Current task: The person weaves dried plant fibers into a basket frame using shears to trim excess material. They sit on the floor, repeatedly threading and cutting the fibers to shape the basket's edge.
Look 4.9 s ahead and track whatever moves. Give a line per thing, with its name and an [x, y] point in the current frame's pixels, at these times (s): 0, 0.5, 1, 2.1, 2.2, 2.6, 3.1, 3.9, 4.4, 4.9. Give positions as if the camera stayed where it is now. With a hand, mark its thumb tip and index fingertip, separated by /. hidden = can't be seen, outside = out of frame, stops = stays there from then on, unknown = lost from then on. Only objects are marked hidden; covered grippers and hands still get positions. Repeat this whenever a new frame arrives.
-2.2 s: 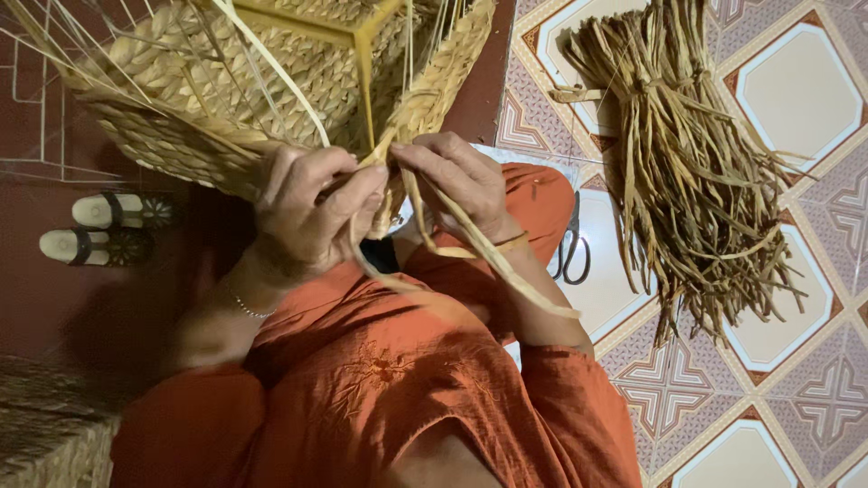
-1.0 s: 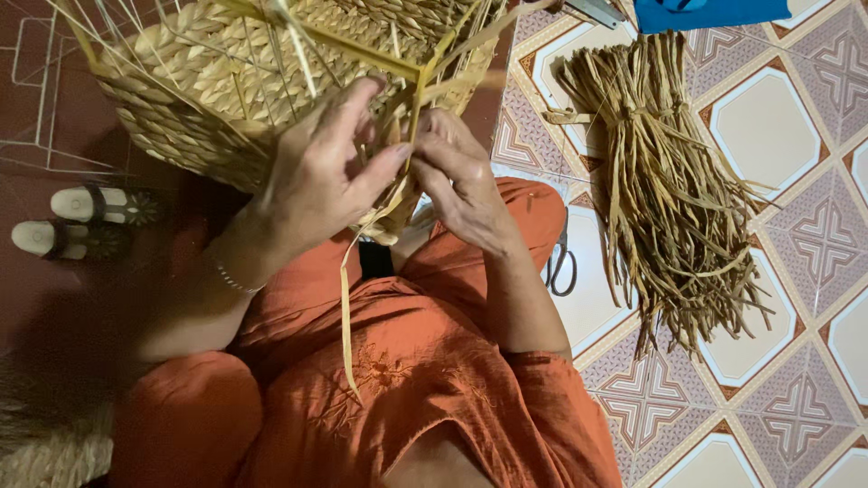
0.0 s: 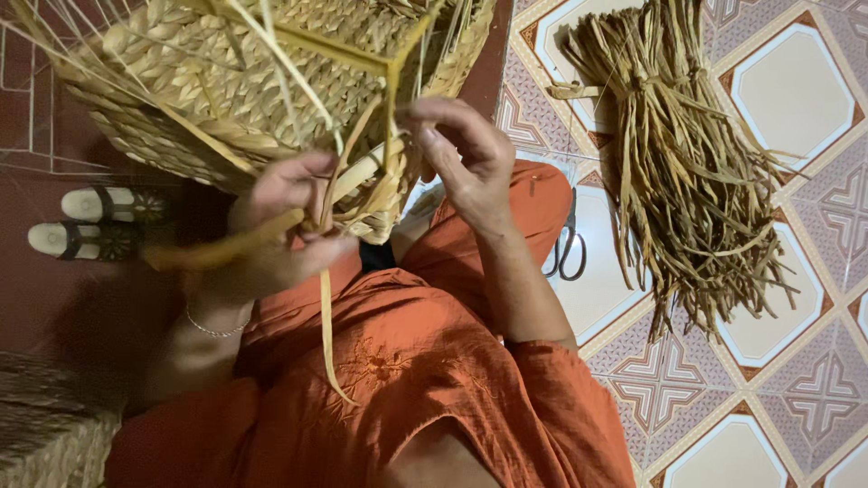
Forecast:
woven basket on wire frame: [278, 88] [278, 100] [280, 106] [265, 98] [261, 91] [274, 66] [278, 46] [290, 46] [286, 47] [282, 77]
black metal shears: [568, 239] [568, 239] [568, 239] [568, 235] [573, 235] [536, 219] [412, 145] [408, 137] [406, 139] [472, 125]
dried fiber strand: [278, 224] [235, 219] [210, 186] [198, 176] [188, 170] [154, 115] [147, 103] [166, 101] [165, 105] [180, 127]
left hand: [339, 229]/[336, 188] [239, 186]/[274, 226] [184, 147]/[224, 180] [380, 158]/[351, 146] [362, 152]/[343, 143] [328, 68]/[336, 60] [330, 31]/[329, 19] [349, 44]/[348, 27] [353, 49]/[348, 30] [357, 82]/[355, 70]
right hand: [422, 131]/[418, 106] [380, 110]/[388, 120] [534, 149]/[531, 143] [557, 248]/[582, 240] [568, 245]/[589, 240] [519, 226]/[550, 181] [371, 186]/[423, 117] [370, 176]/[421, 107] [379, 176]/[413, 117] [455, 126]/[479, 108]

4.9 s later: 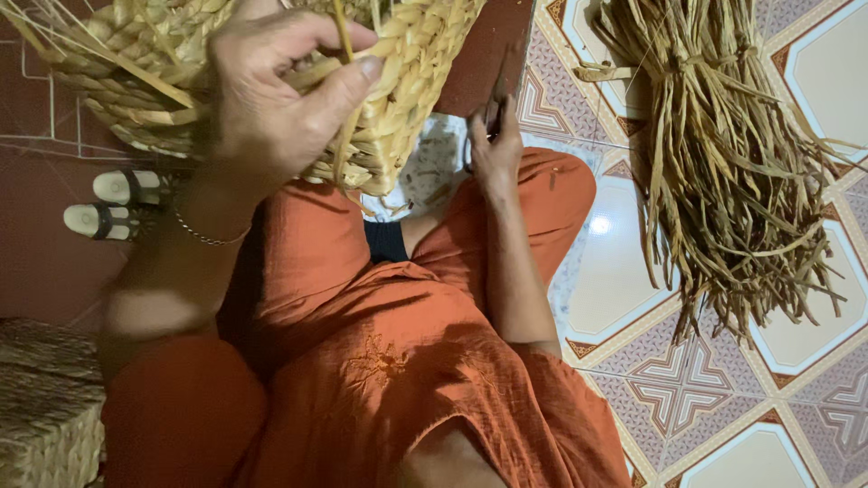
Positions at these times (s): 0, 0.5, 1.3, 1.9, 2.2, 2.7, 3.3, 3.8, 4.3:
black metal shears: [492, 108] [474, 118] hidden hidden hidden [487, 141] stops
dried fiber strand: [170, 118] [198, 133] [330, 160] [267, 133] [265, 142] [223, 163] [268, 179] [240, 109] [274, 203]
left hand: [359, 66]/[357, 52] [413, 103]/[404, 79] [330, 168]/[318, 154] [202, 117]/[155, 93] [398, 231]/[354, 176] [293, 212]/[272, 203] [391, 238]/[386, 227] [375, 65]/[387, 47] [350, 182]/[349, 157]
right hand: [475, 109]/[501, 90] [461, 120]/[474, 112] [425, 99]/[425, 84] [419, 103]/[448, 76] [426, 106]/[408, 91] [402, 168]/[385, 122] [433, 125]/[425, 117] [430, 124]/[421, 114] [414, 140]/[405, 111]

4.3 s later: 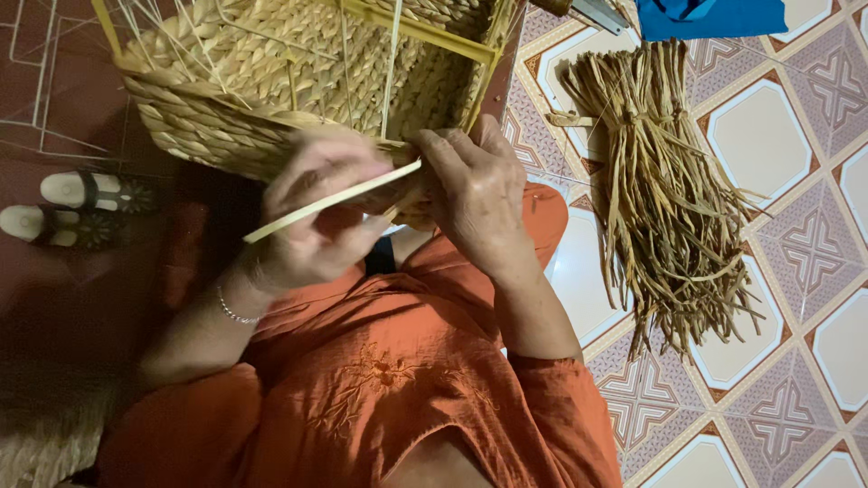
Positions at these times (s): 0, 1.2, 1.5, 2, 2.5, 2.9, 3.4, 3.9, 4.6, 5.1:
woven basket on wire frame: [305, 84] [318, 89] [329, 85] [330, 89] [329, 92] [321, 100] [327, 92] stops
tied bundle of dried fibers: [651, 203] [651, 203] [651, 203] [651, 203] [651, 203] [651, 203] [652, 222] [651, 252] [635, 272] [654, 291]
dried fiber strand: [332, 201] [500, 234] stops
dried fiber strand: hidden hidden hidden hidden hidden hidden hidden hidden [536, 233] [551, 296]
left hand: [373, 194]/[375, 172] [373, 130]/[371, 128] [347, 131]/[346, 124] [340, 162]/[337, 151] [331, 176]/[332, 167] [320, 186]/[318, 180] [319, 181]/[320, 167] [492, 317]/[516, 280] [536, 235]/[527, 235] [488, 323]/[483, 314]
right hand: [425, 164]/[423, 138] [525, 149]/[523, 145] [582, 182]/[587, 182] [601, 203]/[618, 199] [559, 158]/[579, 155] [555, 153]/[576, 130] [597, 168]/[644, 158] [611, 257]/[651, 236] [610, 278]/[636, 259] [632, 250]/[665, 244]

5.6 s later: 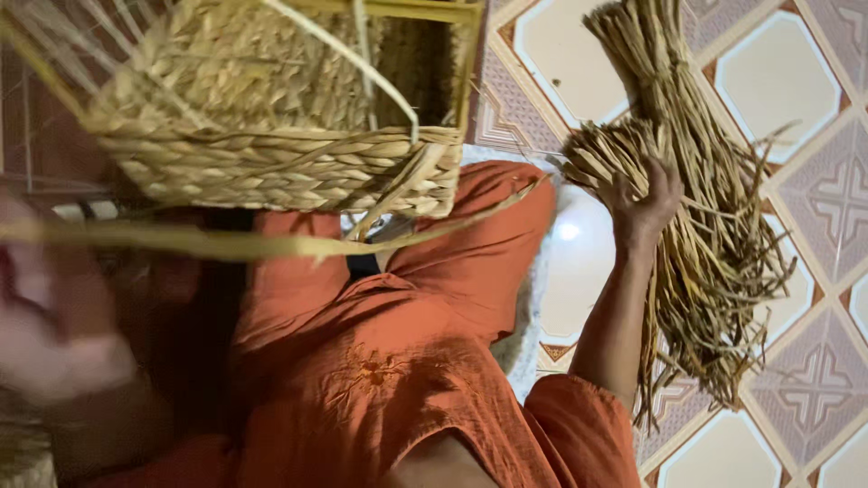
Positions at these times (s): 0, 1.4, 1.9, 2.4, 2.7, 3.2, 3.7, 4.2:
woven basket on wire frame: [278, 88] [305, 86] [319, 93] [318, 96] [321, 95] [317, 98] [330, 101] [324, 99]
dried fiber strand: [271, 245] [391, 222] [390, 224] [308, 153] [346, 193] [303, 146] [366, 161] [352, 158]
left hand: [72, 233]/[59, 227] [426, 147]/[423, 133] [424, 180]/[432, 159] [373, 143]/[373, 106] [418, 104]/[403, 83] [376, 195]/[386, 163] [331, 114]/[342, 117] [338, 155]/[329, 157]
right hand: [614, 169]/[642, 155] [446, 162]/[455, 155] [451, 114]/[466, 83] [427, 141]/[422, 120] [430, 130]/[428, 120] [404, 135]/[407, 118] [416, 131]/[434, 135] [414, 121]/[424, 122]

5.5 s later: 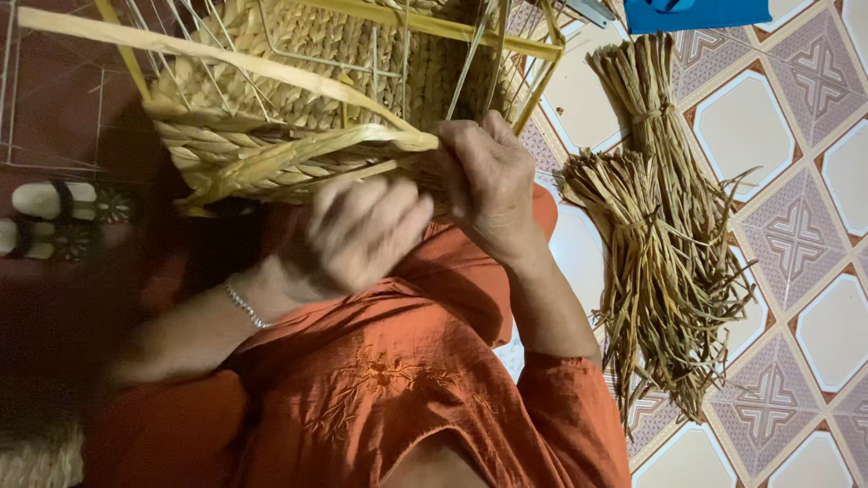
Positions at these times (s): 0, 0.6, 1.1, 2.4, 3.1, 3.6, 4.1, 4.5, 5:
woven basket on wire frame: [346, 98] [346, 96] [349, 98] [350, 102] [349, 95] [350, 91] [351, 96] [363, 104] [395, 82]
dried fiber strand: [305, 146] [298, 114] [357, 135] [332, 137] [359, 126] [377, 121] [363, 148] [374, 167] [419, 147]
left hand: [420, 189]/[419, 175] [343, 119]/[371, 141] [348, 141]/[347, 108] [272, 152]/[263, 135] [348, 145]/[342, 141] [384, 108]/[382, 120] [364, 154]/[351, 118] [355, 130]/[346, 130] [395, 103]/[390, 103]
right hand: [438, 148]/[439, 134] [434, 132]/[436, 119] [407, 141]/[419, 131] [407, 114]/[432, 97] [403, 135]/[406, 120] [421, 125]/[421, 111] [402, 147]/[398, 128] [551, 159]/[556, 137] [563, 113]/[576, 86]

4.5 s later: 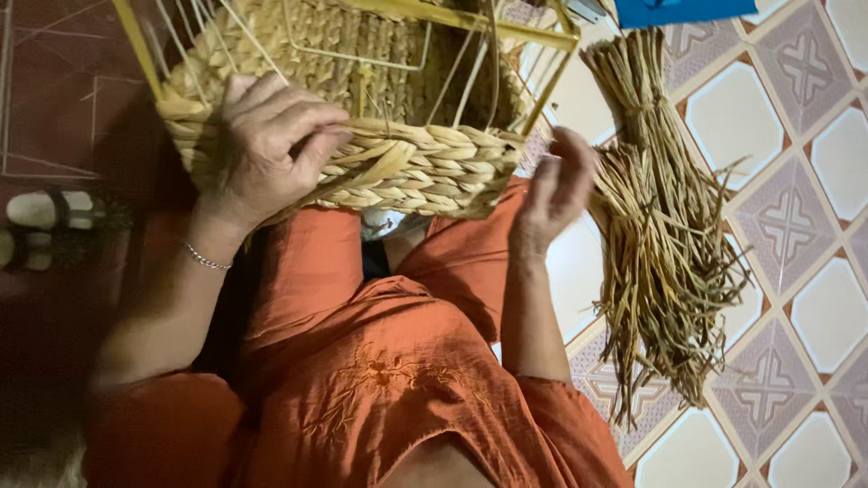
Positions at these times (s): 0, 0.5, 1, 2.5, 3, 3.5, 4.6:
woven basket on wire frame: [353, 102] [382, 78] [384, 79] [366, 109] [370, 103] [372, 101] [395, 85]
dried fiber strand: [366, 165] [410, 143] [414, 148] hidden hidden hidden hidden
dried fiber strand: hidden hidden hidden hidden [580, 202] hidden [207, 179]
left hand: [346, 128]/[336, 128] [385, 100]/[380, 99] [381, 99]/[373, 106] [279, 154]/[281, 145] [278, 150]/[278, 141] [309, 143]/[303, 139] [51, 118]/[98, 116]
right hand: [543, 152]/[548, 129] [553, 105]/[565, 78] [467, 101]/[488, 90] [594, 202]/[596, 202] [546, 145]/[548, 149] unknown

